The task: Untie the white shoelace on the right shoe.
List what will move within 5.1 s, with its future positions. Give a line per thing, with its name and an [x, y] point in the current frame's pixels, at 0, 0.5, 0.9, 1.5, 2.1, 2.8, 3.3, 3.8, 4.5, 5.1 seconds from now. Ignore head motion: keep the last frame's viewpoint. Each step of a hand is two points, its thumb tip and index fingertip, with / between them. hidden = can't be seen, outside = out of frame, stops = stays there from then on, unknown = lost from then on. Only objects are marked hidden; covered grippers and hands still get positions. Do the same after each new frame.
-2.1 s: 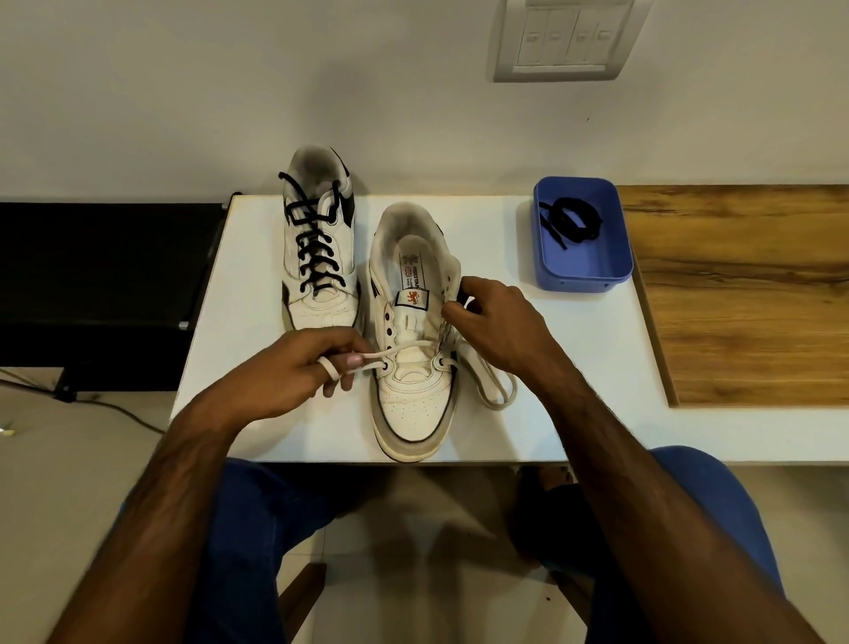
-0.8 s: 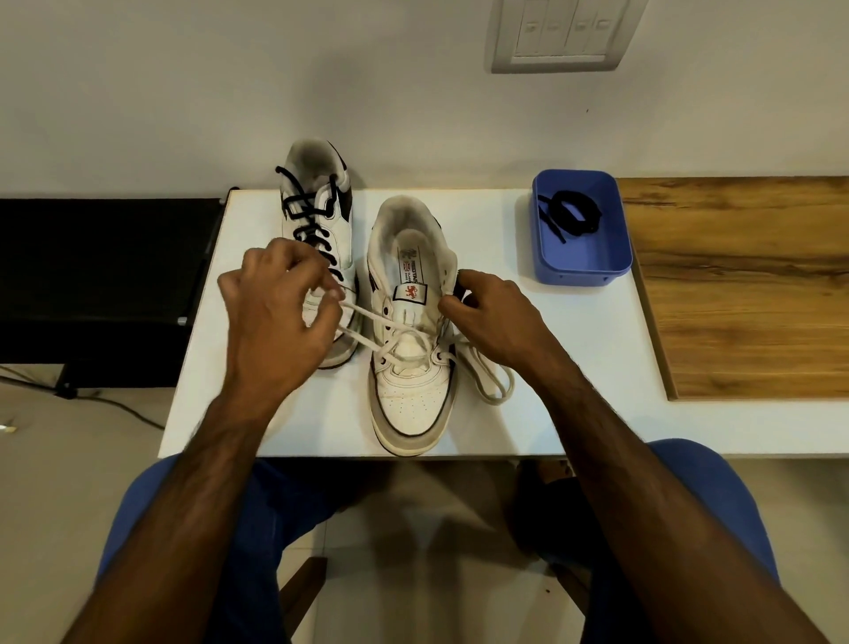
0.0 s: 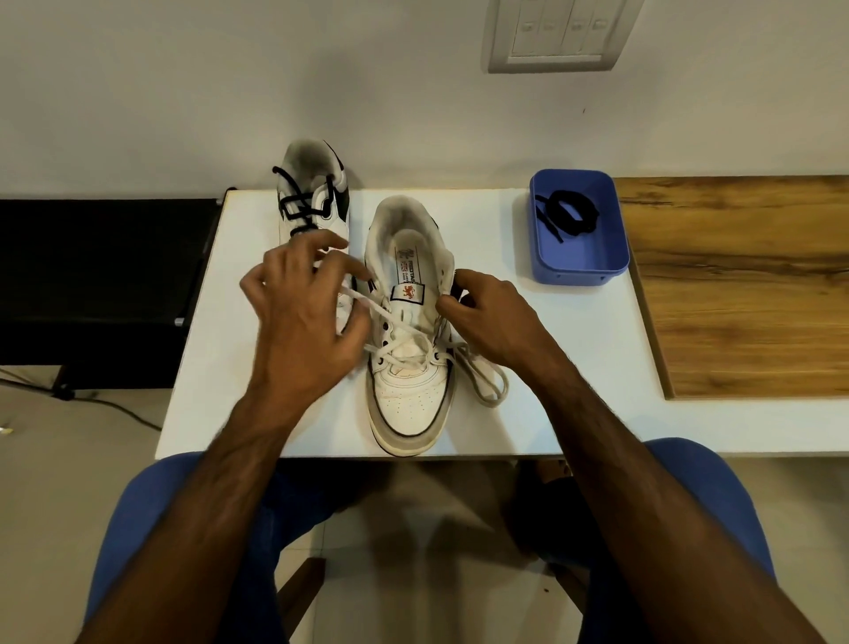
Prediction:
white shoelace: [418, 340] [421, 340] [435, 353] [417, 347] [378, 355] stops
left hand: [361, 304]/[358, 282] [339, 294]/[331, 288] [406, 344]/[401, 333] [339, 320]/[322, 329] [351, 326]/[341, 313] [392, 330]/[387, 319] [384, 334]/[383, 322] stops
right hand: [438, 293]/[442, 304] [439, 291]/[442, 300] [436, 291]/[437, 298] [431, 291]/[446, 307] [414, 341]/[395, 345] [394, 359]/[393, 353] [395, 352]/[390, 332] [390, 357]/[390, 350] stops

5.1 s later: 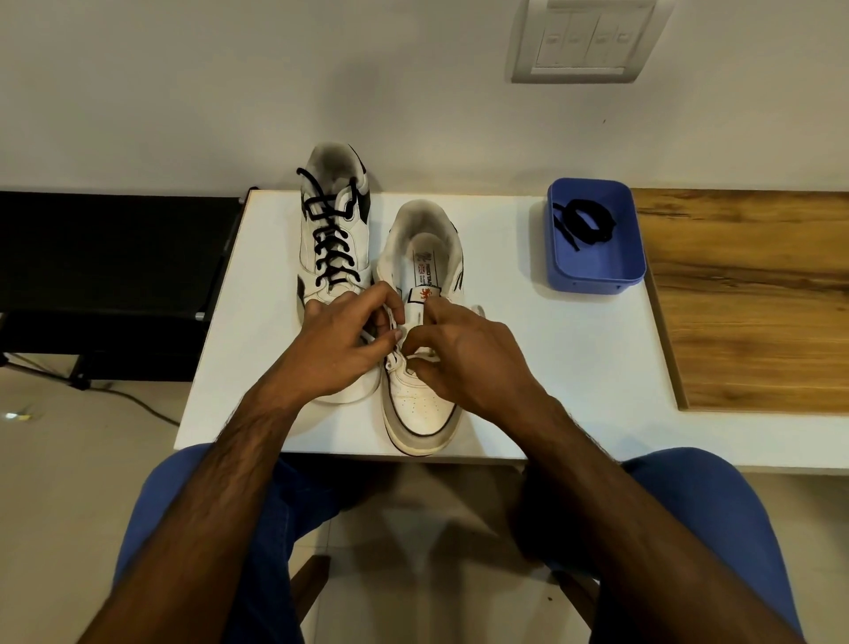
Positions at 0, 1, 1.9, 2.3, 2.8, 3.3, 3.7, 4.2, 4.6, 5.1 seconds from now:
white shoelace: [402, 359] [449, 337] [435, 343] [454, 337] [442, 346] [491, 305] [503, 291] [475, 364] [488, 348] [490, 324]
left hand: [400, 331]/[400, 323] [393, 331]/[398, 323] [398, 329]/[399, 322] [397, 329]/[398, 321] [398, 330]/[399, 322] [400, 329]/[400, 321] [399, 331]/[399, 324] [397, 332]/[401, 323] [457, 363]/[438, 336] [430, 327]/[427, 309]
right hand: [409, 361]/[406, 347] [460, 320]/[466, 309] [431, 345]/[425, 321] [463, 320]/[468, 309] [442, 339]/[445, 329] [412, 359]/[407, 350] [427, 354]/[422, 333] [453, 325]/[457, 321] [500, 276]/[502, 282] [499, 295]/[534, 224]

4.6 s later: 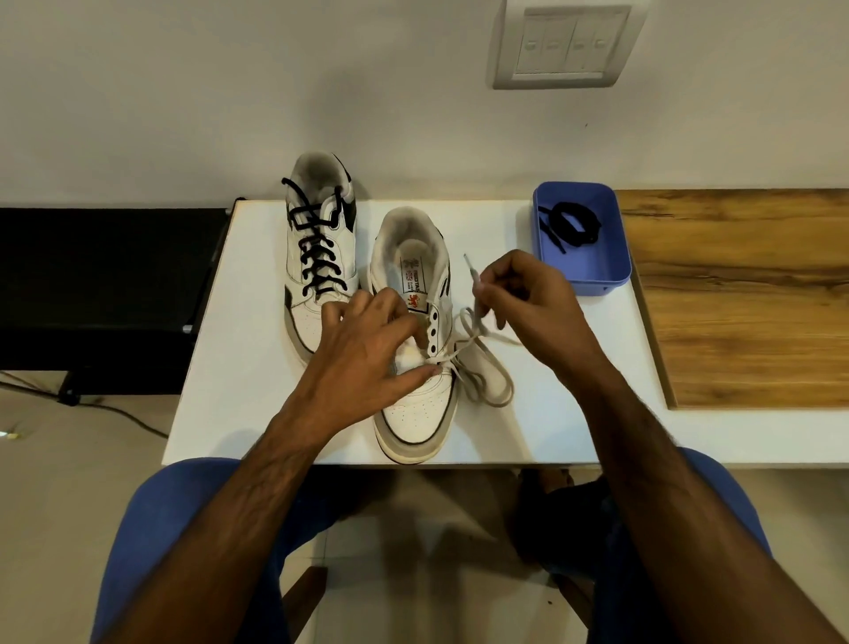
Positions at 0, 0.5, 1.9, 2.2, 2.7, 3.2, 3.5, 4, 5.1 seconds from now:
white shoelace: [475, 353] [477, 329] [468, 334] [469, 334] [470, 338] [491, 349] [476, 352] [490, 350] [507, 349]
left hand: [445, 369]/[426, 343] [417, 334]/[413, 317] [442, 377]/[435, 341] [441, 378]/[437, 315] [439, 376]/[439, 325] [440, 377]/[438, 327] [440, 376]/[436, 332] stops
right hand: [485, 282]/[487, 287] [485, 301]/[518, 229] [464, 358]/[465, 331] [470, 357]/[473, 354] [458, 361]/[468, 342] [509, 326]/[509, 332] [486, 358]/[475, 353] [500, 340]/[500, 343] [525, 303]/[521, 309]

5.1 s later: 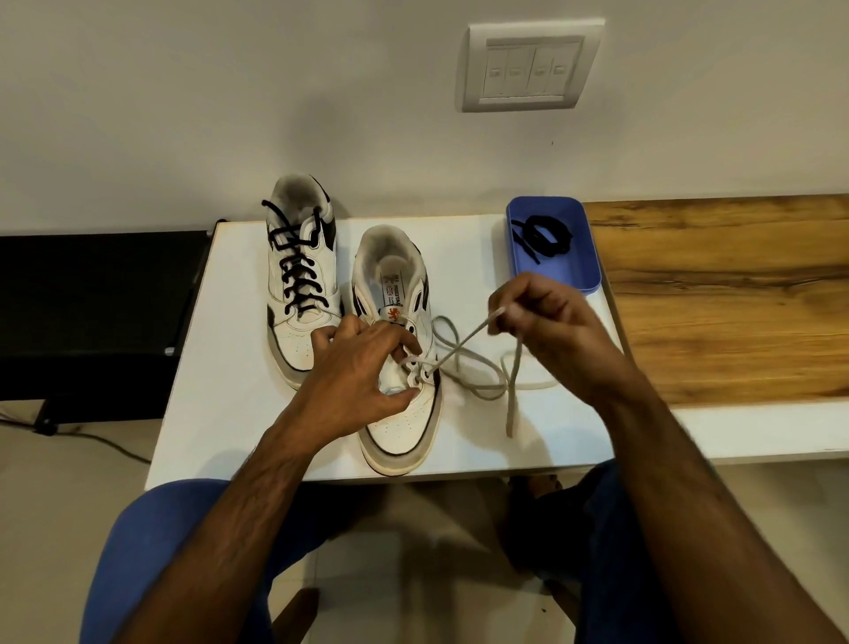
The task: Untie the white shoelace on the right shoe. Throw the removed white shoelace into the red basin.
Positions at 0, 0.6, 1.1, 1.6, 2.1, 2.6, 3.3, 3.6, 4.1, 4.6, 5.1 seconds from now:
white shoelace: [483, 359] [490, 379] [488, 378] [505, 358] [478, 361] [505, 359] hidden hidden outside hidden hidden
left hand: [419, 388]/[414, 345] [422, 389]/[415, 346] [421, 388]/[416, 346] [421, 389]/[414, 352] [404, 367]/[415, 354] [453, 366]/[449, 304] unknown
right hand: [498, 314]/[494, 319] [427, 379]/[428, 372] [436, 364]/[450, 354] [500, 299]/[494, 317] [466, 394]/[479, 336] [493, 349]/[487, 343] unknown

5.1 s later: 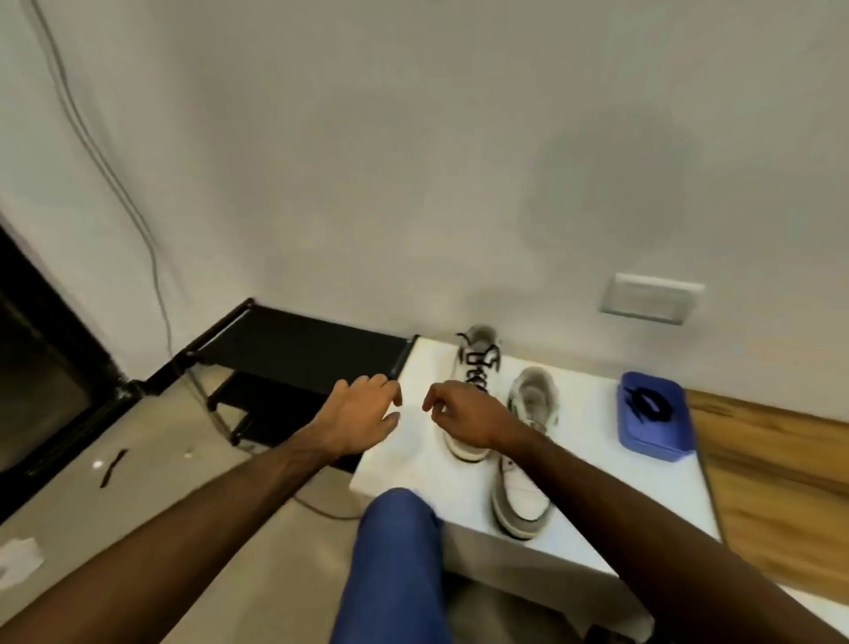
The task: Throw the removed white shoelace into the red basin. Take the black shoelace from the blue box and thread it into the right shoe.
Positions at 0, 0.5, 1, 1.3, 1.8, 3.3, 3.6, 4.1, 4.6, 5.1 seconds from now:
black shoelace: [649, 405] [649, 405] [640, 398] [646, 396] [583, 424] [602, 470] [631, 474] [624, 475] stops
left hand: [410, 407]/[410, 396] [561, 426]/[553, 405] [560, 424]/[551, 405] [561, 424]/[551, 408] [571, 417]/[570, 398] [519, 446]/[539, 434] [511, 461]/[527, 451] [514, 469]/[519, 450] [505, 468]/[513, 452] [500, 467]/[502, 448]
right hand: [452, 412]/[439, 411] [656, 413]/[648, 414] [650, 406]/[652, 405] [654, 399]/[659, 409] [592, 424]/[589, 421] [573, 429]/[572, 422] [538, 458]/[533, 455] [523, 461]/[518, 458] [526, 465]/[528, 446] [513, 461]/[513, 458]

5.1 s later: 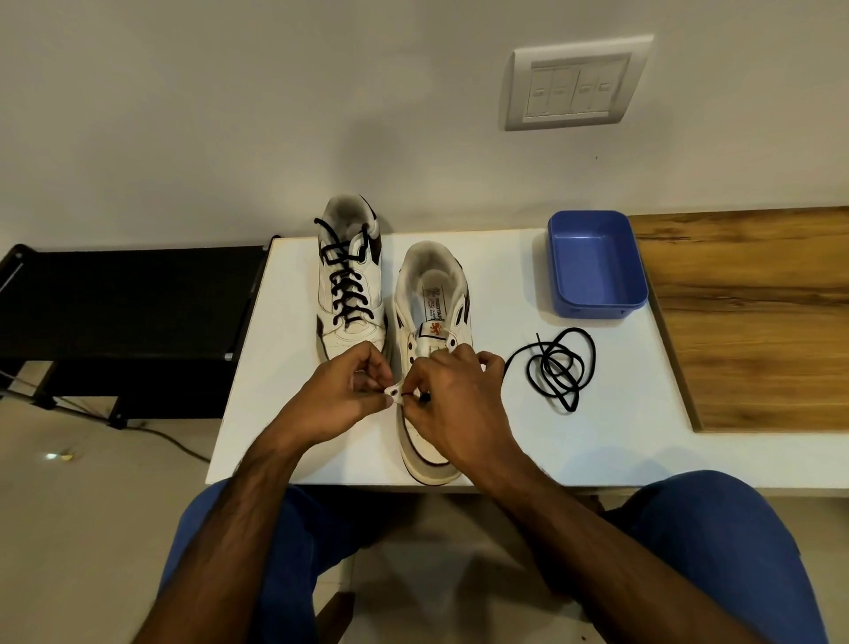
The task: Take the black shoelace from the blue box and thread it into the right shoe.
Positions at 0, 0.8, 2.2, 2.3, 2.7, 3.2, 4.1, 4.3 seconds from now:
black shoelace: [553, 368] [493, 402] [523, 396] [524, 396] [517, 396] [513, 395] [481, 400] [484, 401]
left hand: [391, 403]/[386, 379] [406, 402]/[397, 383] [378, 383]/[381, 396] [355, 362]/[361, 378] [353, 344]/[342, 356] [347, 360]/[335, 375] [405, 366]/[402, 366] [435, 398]/[434, 384]
right hand: [404, 393]/[404, 387] [425, 354]/[429, 350] [400, 402]/[395, 382] [401, 409]/[397, 382] [401, 420]/[396, 380] [404, 421]/[401, 380] [509, 372]/[500, 366] [491, 415]/[497, 398]

